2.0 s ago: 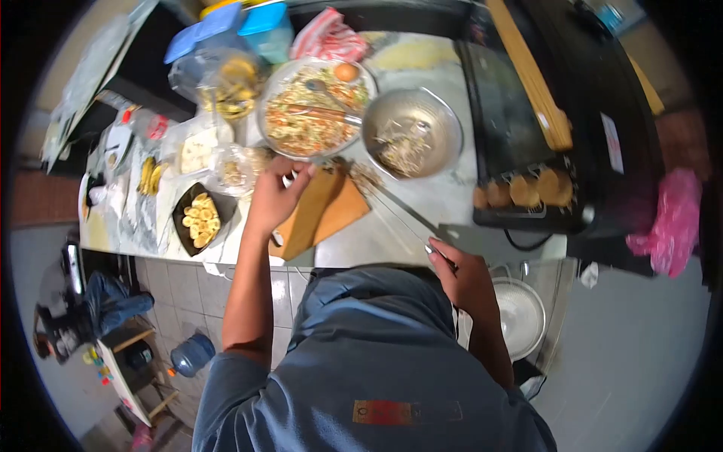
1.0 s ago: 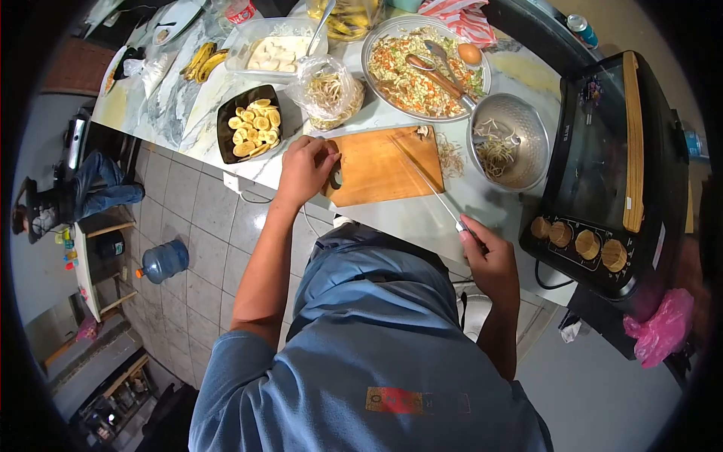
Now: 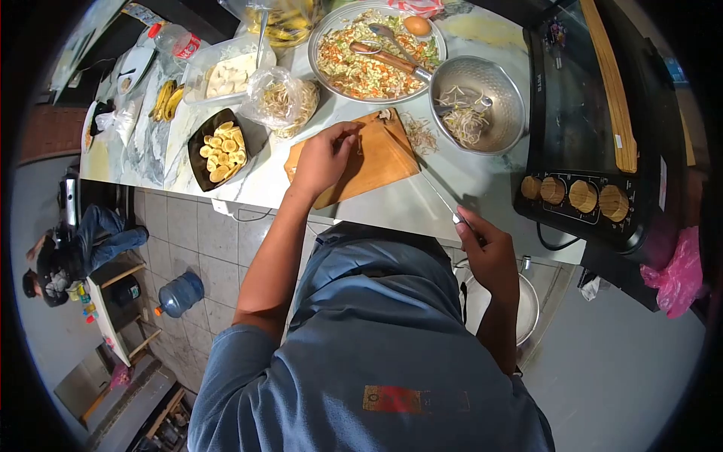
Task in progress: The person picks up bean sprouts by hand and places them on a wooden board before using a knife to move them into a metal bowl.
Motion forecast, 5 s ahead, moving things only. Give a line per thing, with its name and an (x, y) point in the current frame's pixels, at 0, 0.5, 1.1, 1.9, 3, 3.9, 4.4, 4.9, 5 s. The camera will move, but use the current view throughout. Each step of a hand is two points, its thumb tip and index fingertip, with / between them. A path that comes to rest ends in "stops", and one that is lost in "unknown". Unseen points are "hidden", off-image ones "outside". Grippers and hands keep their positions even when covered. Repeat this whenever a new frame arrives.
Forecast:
long kitchen knife: (441, 198) (448, 198) (462, 202) (470, 217) (412, 193) (423, 193) (430, 193) (438, 196) (441, 198)
left hand: (356, 140)/(355, 132) (362, 162)/(345, 158) (358, 151)/(350, 151) (431, 105)/(421, 103) (294, 187)/(285, 179) (302, 178)/(296, 163) (304, 165)/(299, 158) (299, 149)/(293, 149) (302, 146)/(297, 146)
right hand: (459, 227)/(460, 209) (466, 229)/(466, 212) (480, 231)/(478, 212) (489, 250)/(486, 236) (439, 218)/(436, 201) (447, 222)/(445, 203) (454, 223)/(452, 205) (460, 226)/(458, 207) (463, 228)/(461, 210)

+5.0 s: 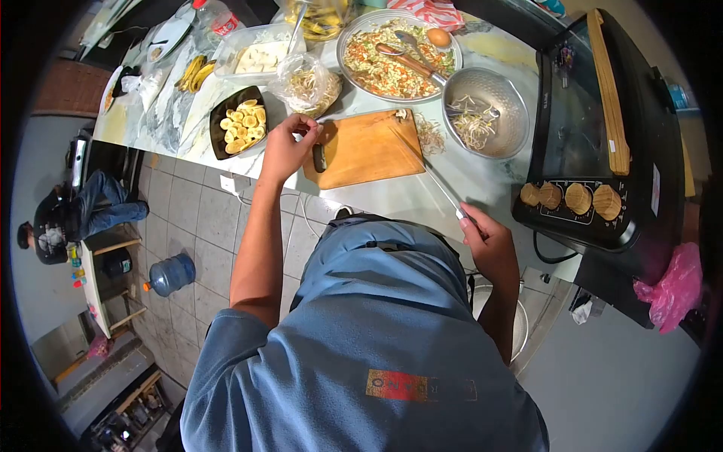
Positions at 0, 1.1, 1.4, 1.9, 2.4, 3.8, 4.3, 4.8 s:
long kitchen knife: (444, 192) (467, 219) (449, 205) (454, 206) (480, 232) (434, 182) stops
single bean sprout: hidden hidden hidden (335, 130) (423, 127) hidden hidden hidden
left hand: (320, 130)/(315, 129) (375, 132)/(368, 128) (320, 144)/(314, 138) (331, 129)/(326, 128) (419, 123)/(414, 120) (313, 88)/(310, 84) (307, 86)/(303, 80) (288, 66)/(282, 63)
right hand: (462, 222)/(462, 206) (482, 251)/(483, 235) (469, 234)/(467, 216) (471, 235)/(471, 218) (487, 265)/(490, 250) (452, 210)/(452, 192) stops

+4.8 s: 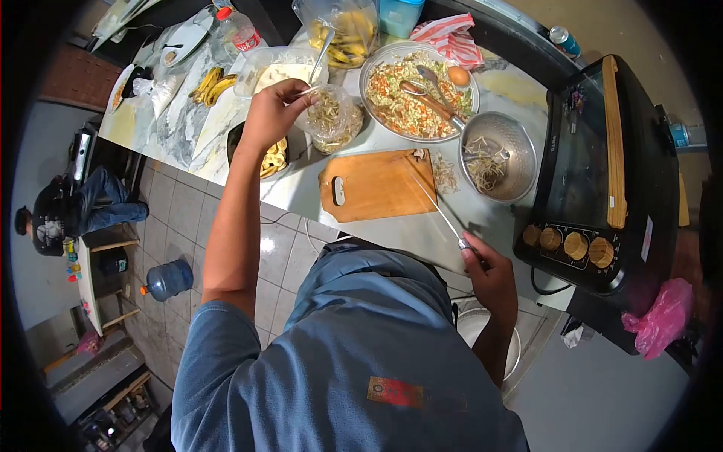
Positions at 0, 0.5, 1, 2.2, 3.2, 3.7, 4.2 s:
long kitchen knife: (447, 223) (448, 221) (443, 215) (435, 217) (436, 223) (464, 242) (454, 244)
bunch of bean sprouts: (320, 102) (305, 85) (309, 122) (340, 179) stops
single bean sprout: hidden hidden hidden hidden (326, 175) (401, 173) (405, 182)
left hand: (315, 98)/(308, 93) (301, 90)/(293, 86) (300, 133)/(294, 125) (331, 182)/(326, 176) (328, 178)/(325, 167) (394, 176)/(396, 161) (396, 188)/(390, 179)
right hand: (464, 251)/(465, 235) (465, 249)/(466, 231) (461, 245)/(461, 227) (451, 247)/(452, 229) (455, 252)/(456, 235) (477, 271)/(478, 256) (465, 271)/(465, 256)

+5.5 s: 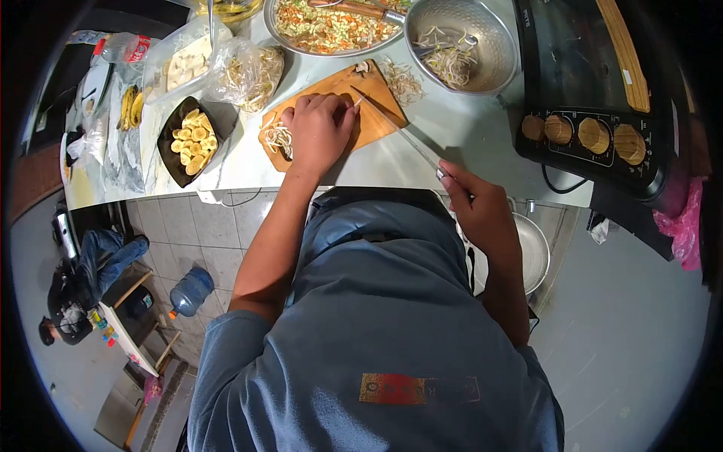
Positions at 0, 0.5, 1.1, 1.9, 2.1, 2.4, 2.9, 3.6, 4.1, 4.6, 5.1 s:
long kitchen knife: (424, 156) (454, 147) (462, 154) (471, 162) (462, 158) (429, 154) (411, 155) (424, 158) (432, 155) (444, 153) (446, 154)
single bean sprout: hidden hidden hidden hidden hidden hidden hidden hidden (310, 104) (335, 86) (341, 99)
left hand: (351, 111)/(345, 108) (350, 105)/(343, 105) (350, 112)/(338, 107) (409, 47)/(403, 35) (336, 56)/(337, 51) (277, 109)/(277, 108) (283, 133)/(277, 128) (285, 126)/(277, 117) (304, 109)/(301, 103) (326, 90)/(332, 85) (332, 101)/(331, 95)
right hand: (446, 179)/(443, 165) (475, 178)/(476, 164) (481, 184)/(478, 170) (494, 194)/(490, 176) (486, 188)/(482, 171) (458, 180)/(452, 162) (445, 180)/(439, 160) (455, 185)/(449, 163) (461, 183)/(456, 163) (470, 183)/(467, 165) (471, 184)/(467, 165)

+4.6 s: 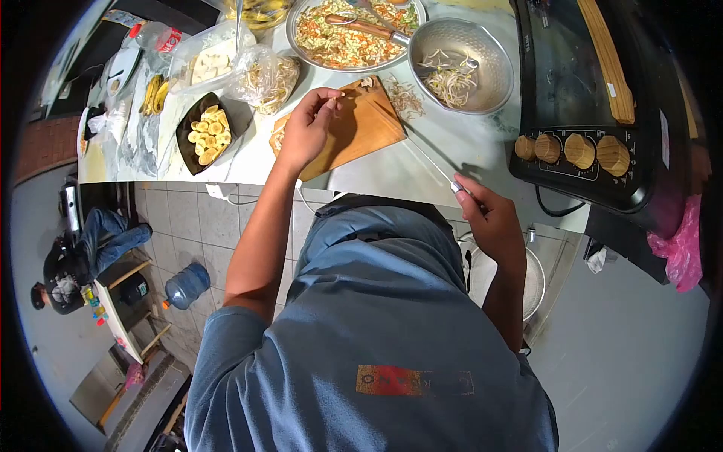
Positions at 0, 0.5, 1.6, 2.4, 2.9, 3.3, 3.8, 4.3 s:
long kitchen knife: (436, 166) (438, 167) (404, 170) (398, 165) (446, 160) (450, 165) (417, 157) (398, 152)
single bean sprout: (342, 98) (347, 111) (340, 119) (338, 119) (380, 84) (439, 55) hidden hidden
left hand: (334, 101)/(340, 97) (338, 112)/(339, 106) (335, 124)/(326, 122) (333, 123)/(327, 122) (368, 83)/(364, 83) (430, 61)/(431, 51) (310, 100)/(314, 93) (268, 130)/(270, 125)
right hand: (459, 195)/(458, 179) (460, 196)/(458, 179) (429, 194)/(427, 179) (419, 190)/(421, 177) (463, 191)/(465, 180) (468, 198)/(468, 184) (441, 183)/(441, 169) (425, 175)/(426, 161)

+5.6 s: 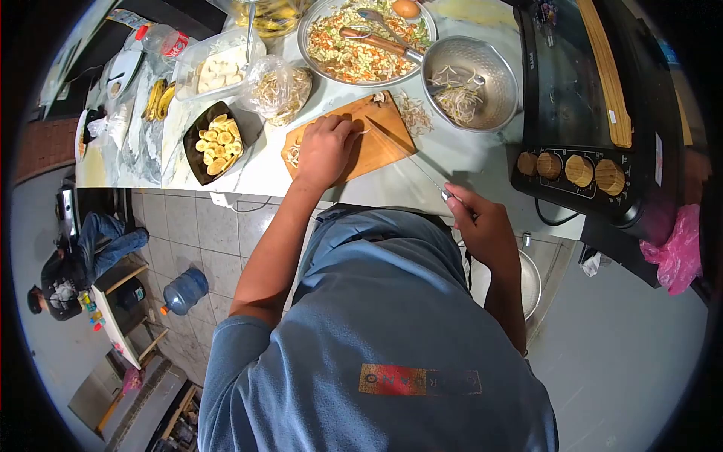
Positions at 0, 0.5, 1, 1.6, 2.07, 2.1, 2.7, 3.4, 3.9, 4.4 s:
long kitchen knife: (428, 176) (423, 178) (430, 179) (459, 192) (454, 193) (452, 194) (426, 178) (424, 178) (425, 179) (437, 176)
single bean sprout: (361, 132) (362, 132) (362, 132) (438, 86) hidden hidden hidden hidden hidden hidden
single bean sprout: hidden hidden hidden hidden hidden hidden hidden (301, 146) (302, 138) (348, 125)
left hand: (355, 135)/(356, 127) (355, 134)/(352, 130) (356, 133)/(351, 129) (428, 85)/(425, 80) (390, 79)/(387, 72) (380, 81)/(377, 74) (297, 150)/(296, 143) (295, 148)/(293, 143) (293, 137)/(289, 134) (342, 129)/(336, 128)
right hand: (450, 201)/(449, 188) (446, 204)/(445, 192) (449, 203)/(449, 190) (474, 222)/(473, 211) (471, 222)/(469, 207) (469, 220)/(467, 205) (452, 201)/(450, 187) (451, 202)/(449, 186) (450, 204)/(448, 188) (459, 202)/(458, 187)

